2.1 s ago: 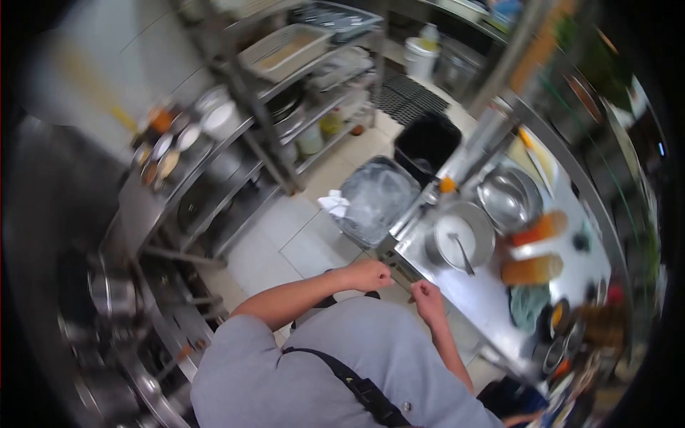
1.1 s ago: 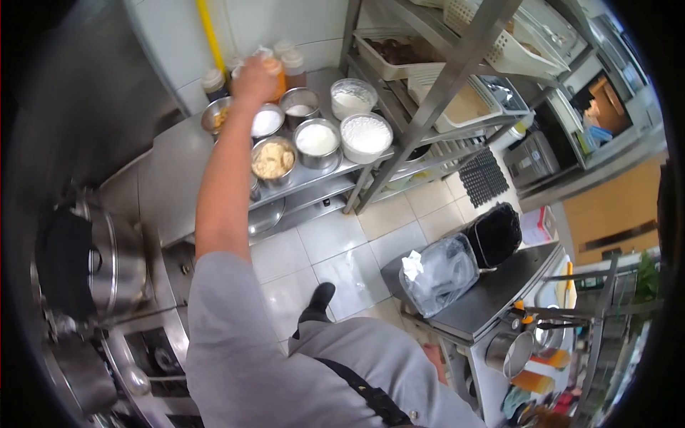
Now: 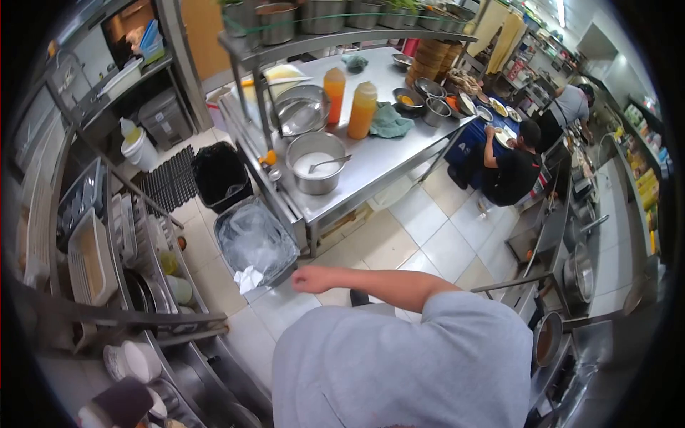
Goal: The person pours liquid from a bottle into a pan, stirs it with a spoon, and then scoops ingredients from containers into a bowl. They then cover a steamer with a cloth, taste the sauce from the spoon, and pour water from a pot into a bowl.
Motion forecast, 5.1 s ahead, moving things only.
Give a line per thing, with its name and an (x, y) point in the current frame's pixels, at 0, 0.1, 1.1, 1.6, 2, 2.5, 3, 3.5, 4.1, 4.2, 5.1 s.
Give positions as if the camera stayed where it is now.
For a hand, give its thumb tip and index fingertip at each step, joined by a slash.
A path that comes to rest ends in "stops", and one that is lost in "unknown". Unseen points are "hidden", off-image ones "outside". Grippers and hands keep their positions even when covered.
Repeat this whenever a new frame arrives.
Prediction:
squeeze bottle of dark liquid with white cap: (118, 404) (141, 375) (453, 128) (444, 102) (449, 102) (454, 104) (514, 144) (579, 265) (576, 309) stops
metal spoon: hidden hidden hidden hidden (422, 97) (468, 93) (540, 193) (563, 317) (559, 342) stops
right hand: (295, 289)/(299, 289) (292, 283)/(295, 285) (439, 102)/(439, 100) (427, 92)/(425, 91) (425, 100)/(421, 101) (478, 89)/(480, 96) (534, 201)/(533, 200) (555, 319)/(554, 318) (555, 352)/(552, 353) (554, 353)/(550, 354) (550, 355)/(548, 356)

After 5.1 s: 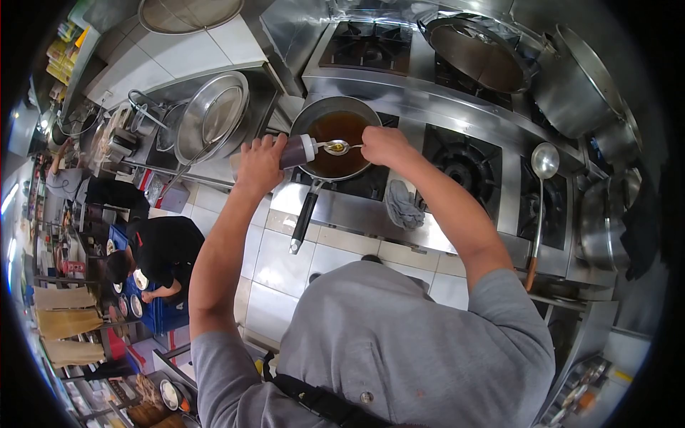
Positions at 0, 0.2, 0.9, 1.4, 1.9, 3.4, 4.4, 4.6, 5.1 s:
squeeze bottle of dark liquid with white cap: (285, 153) (285, 153) (285, 152) (285, 152) (289, 154) (235, 276) (224, 263) (258, 273) (529, 374)
metal spoon: (349, 147) (349, 146) (350, 146) (349, 146) (349, 147) (339, 140) (373, 164) (422, 222) (486, 395)
left hand: (275, 167)/(282, 140) (276, 166)/(283, 139) (275, 163)/(284, 136) (276, 162)/(285, 136) (279, 161)/(289, 139) (249, 279)/(229, 268) (237, 275)/(219, 251) (271, 291)/(252, 255) (516, 387)/(537, 365)
right hand: (372, 148)/(372, 147) (373, 148)/(372, 146) (370, 145)/(374, 146) (369, 145)/(373, 146) (369, 147)/(372, 149) (353, 144)/(355, 142) (376, 177)/(376, 178) (420, 241)/(420, 242) (477, 400)/(475, 400)

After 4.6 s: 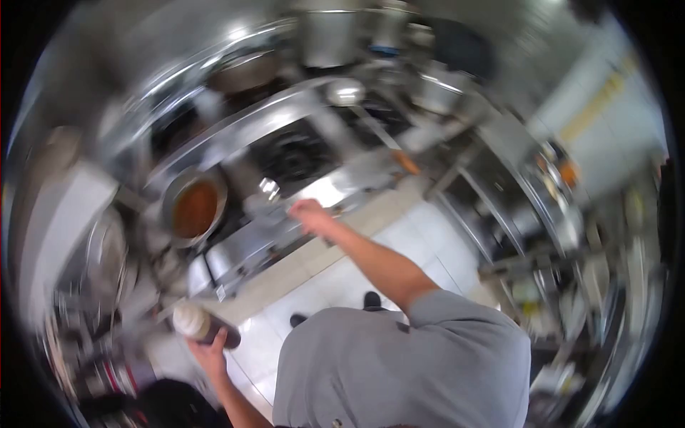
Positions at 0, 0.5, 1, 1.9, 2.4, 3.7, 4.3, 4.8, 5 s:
squeeze bottle of dark liquid with white cap: (205, 326) (468, 199) (572, 149) (566, 163) hidden hidden hidden hidden hidden
metal spoon: (280, 200) (484, 260) (494, 302) (485, 298) (420, 333) (191, 352) (117, 376) (94, 379) (98, 386)
left hand: (223, 331)/(193, 319) (473, 215)/(467, 188) (577, 156)/(575, 141) (562, 169)/(564, 160) (569, 287)/(576, 290) (252, 422)/(250, 422) (126, 385)/(131, 383) (104, 386)/(106, 385) (106, 392)/(106, 390)
right hand: (291, 213)/(292, 214) (483, 270)/(482, 272) (490, 304)/(487, 305) (478, 297)/(476, 296) (414, 325)/(411, 321) (195, 355)/(197, 352) (122, 380)/(124, 380) (80, 331)/(81, 331) (79, 294)/(81, 291)

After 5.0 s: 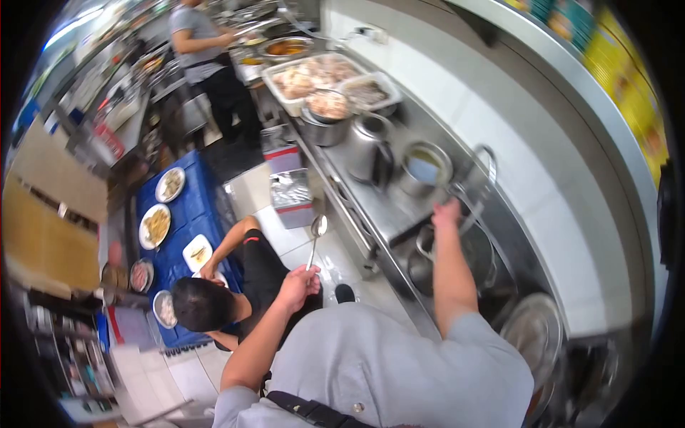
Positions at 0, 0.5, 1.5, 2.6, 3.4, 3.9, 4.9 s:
metal spoon: (315, 242) (281, 198) (211, 135) (177, 98) (155, 83) (158, 72) (157, 77)
metal faucet handle: (451, 195) (463, 188) hidden hidden hidden hidden hidden
left hand: (314, 270)/(319, 272) (287, 216)/(290, 218) (217, 142)/(221, 142) (180, 116)/(184, 119) (170, 125)/(171, 126) (155, 123)/(156, 125) (158, 138)/(159, 141)
right hand: (448, 196)/(448, 195) (481, 180)/(470, 182) (251, 79)/(251, 82) (179, 101)/(179, 104) (156, 84)/(155, 87) (160, 73)/(161, 74) (162, 73)/(161, 73)

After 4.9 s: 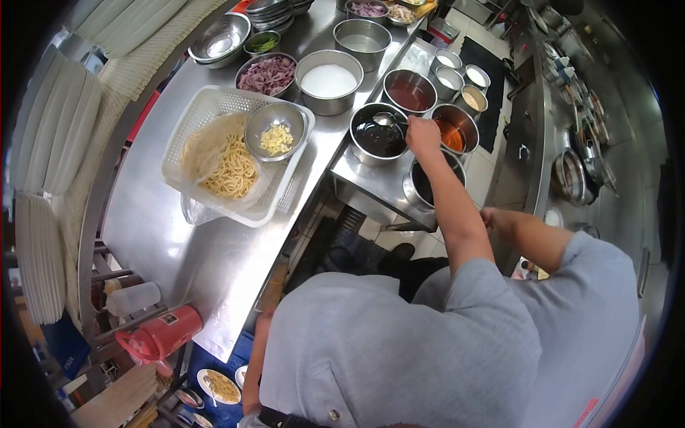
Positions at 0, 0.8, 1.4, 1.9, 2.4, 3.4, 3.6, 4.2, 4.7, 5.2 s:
metal spoon: (394, 121) (384, 133) (386, 131) (390, 120) stops
left hand: (278, 312)/(277, 311) (265, 313)/(269, 315) (268, 313)/(269, 316) (286, 315)/(287, 318) (284, 315)/(284, 315) (283, 324)/(283, 326) stops
right hand: (413, 127)/(412, 126) (397, 137)/(397, 135) (401, 131)/(402, 133) (410, 123)/(409, 124) (416, 115)/(414, 117) stops

